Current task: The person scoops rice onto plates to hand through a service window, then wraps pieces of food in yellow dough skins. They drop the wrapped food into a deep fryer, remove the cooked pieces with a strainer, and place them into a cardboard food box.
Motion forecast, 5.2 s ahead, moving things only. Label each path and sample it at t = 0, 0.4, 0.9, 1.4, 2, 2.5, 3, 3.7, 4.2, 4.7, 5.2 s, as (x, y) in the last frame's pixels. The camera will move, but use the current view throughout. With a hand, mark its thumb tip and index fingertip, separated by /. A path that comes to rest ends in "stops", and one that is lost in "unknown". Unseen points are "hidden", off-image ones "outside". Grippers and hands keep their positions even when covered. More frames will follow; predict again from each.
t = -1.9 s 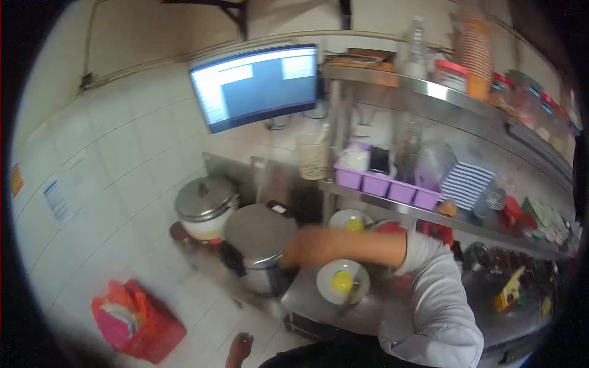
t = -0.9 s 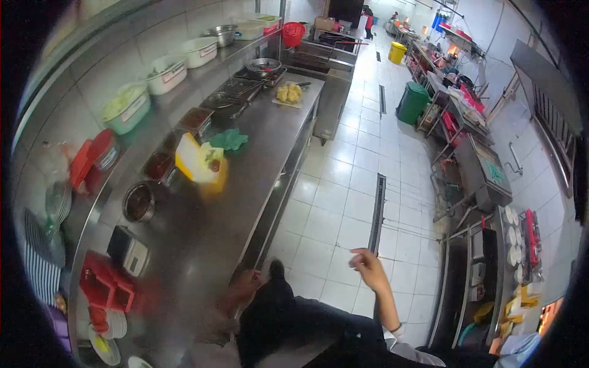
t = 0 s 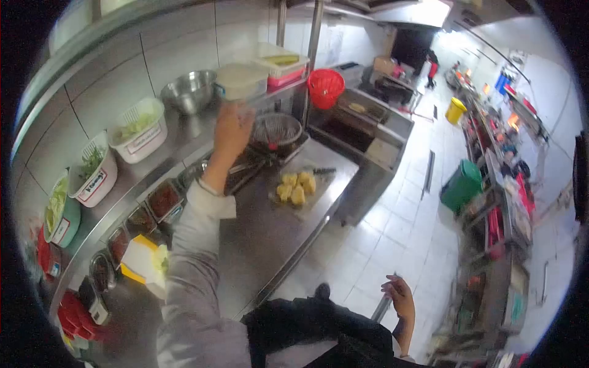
clear plastic food container: (242, 89) (245, 90) (255, 93) (274, 170) (245, 227) (245, 227) (245, 227) hidden hidden hidden hidden
translucent white container lid: (240, 76) (240, 77) (250, 81) (266, 163) (243, 210) (218, 266) (219, 304) hidden hidden hidden hidden
left hand: (251, 112)/(243, 101) (234, 85)/(224, 90) (250, 97)/(237, 98) (277, 200)/(262, 189) (256, 242)/(245, 236) (244, 265)/(236, 261) (229, 346)/(219, 347) unknown
right hand: (390, 286)/(389, 278) (364, 172)/(358, 172) (279, 79)/(270, 89) (301, 184)/(296, 173) (278, 217)/(272, 208) (256, 199)/(247, 195) (178, 313)/(175, 315) unknown

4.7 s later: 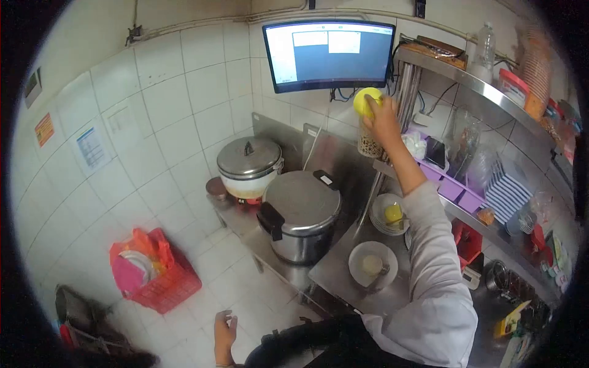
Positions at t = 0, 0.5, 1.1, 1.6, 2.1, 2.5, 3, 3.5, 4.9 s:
small yellow bowl: (367, 101) (372, 117) stops
small yellow bowl: (393, 214) (393, 214) (391, 216) (376, 156) (371, 111) stops
white plate with rice and cutlery: (373, 265) (373, 265) (373, 265) (373, 265) (373, 265) (373, 265) (366, 263) (334, 275) (250, 308)
left hand: (236, 319)/(231, 314) (242, 304)/(240, 298) (251, 325)/(251, 324) (274, 318)/(267, 311) (264, 326)/(257, 320) (295, 291)/(295, 289) (343, 252)/(344, 250) (304, 275)/(311, 270) (237, 324)/(248, 314)
right hand: (367, 120)/(370, 99) (378, 177)/(381, 173) (391, 218)/(393, 207) (380, 168)/(388, 148) (372, 124)/(383, 117) (393, 266)/(395, 269) (384, 269)/(380, 269) (358, 267)/(352, 266) (334, 219)/(334, 222)

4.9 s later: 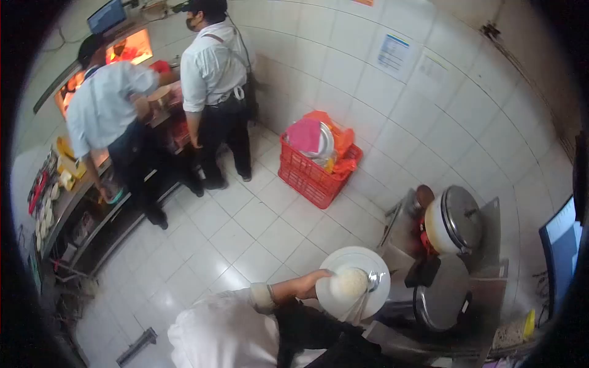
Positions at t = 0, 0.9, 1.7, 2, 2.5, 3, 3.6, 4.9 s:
white plate with rice and cutlery: (352, 283) (307, 301) (211, 291) (143, 260) (104, 246) (88, 242) (58, 234) (53, 169)
white plate with rice and cutlery: hidden hidden hidden hidden (322, 285) (132, 179) (63, 166) (95, 100)
left hand: (331, 274)/(340, 280) (279, 301)/(294, 297) (186, 295)/(208, 285) (128, 270)/(145, 262) (92, 260)/(103, 251) (81, 261)/(88, 251) (58, 243)/(60, 241) (46, 174)/(48, 178)
right hand: (438, 327)/(434, 327) (405, 322)/(402, 320) (389, 330)/(387, 327) (360, 332)/(360, 328) (315, 316)/(316, 310) (146, 193)/(151, 184) (74, 162)/(75, 162) (102, 105)/(104, 104)

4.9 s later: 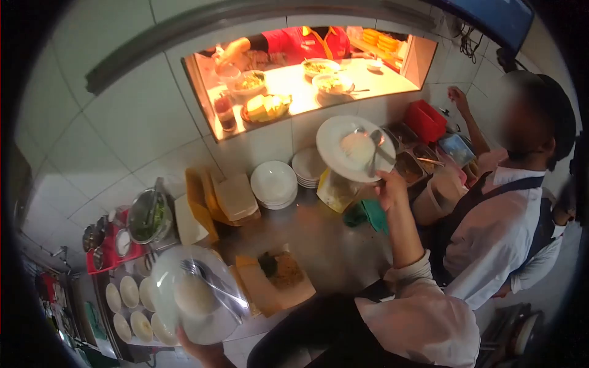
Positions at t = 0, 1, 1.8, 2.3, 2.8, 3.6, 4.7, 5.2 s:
white plate with rice and cutlery: (197, 294) (233, 240) (286, 185) (326, 164) (382, 121) (378, 92) (384, 94) (385, 95)
white plate with rice and cutlery: (356, 148) (369, 85) (363, 68) stops
left hand: (185, 326)/(183, 313) (206, 263)/(210, 256) (271, 214)/(258, 207) (292, 185)/(306, 185) (309, 155)/(334, 166) (242, 187)/(279, 184) (236, 192)/(273, 184) (235, 194)/(272, 187)
right hand: (377, 171)/(376, 169) (388, 98)/(390, 97) (384, 84)/(382, 86) (362, 178)/(350, 183) (411, 135)/(401, 136) (400, 102)/(392, 102) (408, 103)/(401, 103) (409, 107)/(402, 106)

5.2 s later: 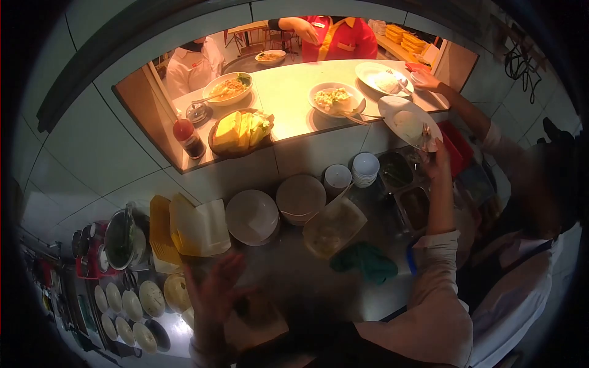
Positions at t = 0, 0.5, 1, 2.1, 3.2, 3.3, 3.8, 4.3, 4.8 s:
white plate with rice and cutlery: (410, 123) (408, 117) (387, 109) (347, 120) hidden hidden hidden hidden hidden
left hand: (185, 267)/(231, 257) (186, 266)/(231, 256) (186, 263)/(230, 251) (163, 340)/(203, 331) unknown
right hand: (437, 139)/(427, 136) (435, 132)/(427, 129) (416, 117)/(408, 114) (363, 208)/(356, 211) unknown

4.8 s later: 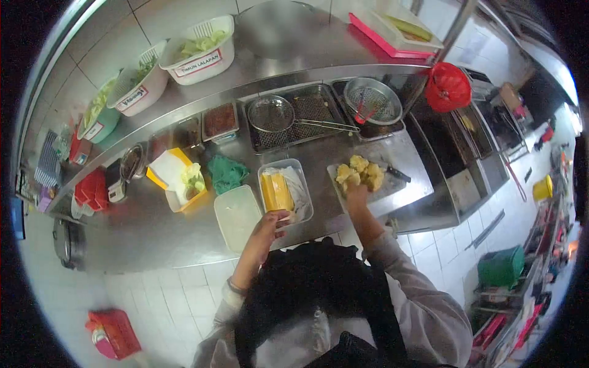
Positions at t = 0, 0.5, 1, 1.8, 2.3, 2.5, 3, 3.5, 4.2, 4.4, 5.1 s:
pale yellow food piece: (352, 181) (323, 173) (218, 182) (192, 197) (193, 195) (194, 195) (182, 196) (196, 210) (201, 217) (213, 212) (232, 209)
yellow dough skin: hidden hidden (284, 185) (284, 181) (284, 179) (284, 178) (276, 182) (228, 210) (230, 212) (242, 210) (245, 209)
left hand: (271, 215)/(283, 211) (303, 203)/(306, 199) (246, 204)/(250, 195) (226, 210)/(235, 202) (226, 206)/(236, 201) (228, 204)/(238, 199) (226, 200)/(238, 196) (245, 209)/(254, 204) (240, 215)/(252, 209) (248, 212)/(264, 208) (246, 216)/(264, 207)
right hand: (346, 183)/(358, 181) (335, 188)/(347, 179) (290, 199)/(292, 185) (289, 194)/(290, 182) (289, 194)/(290, 183) (288, 194)/(288, 185) (280, 176)/(281, 175) (238, 205)/(236, 200) (256, 215)/(250, 212) (254, 201)/(254, 197) (269, 210)/(264, 203)

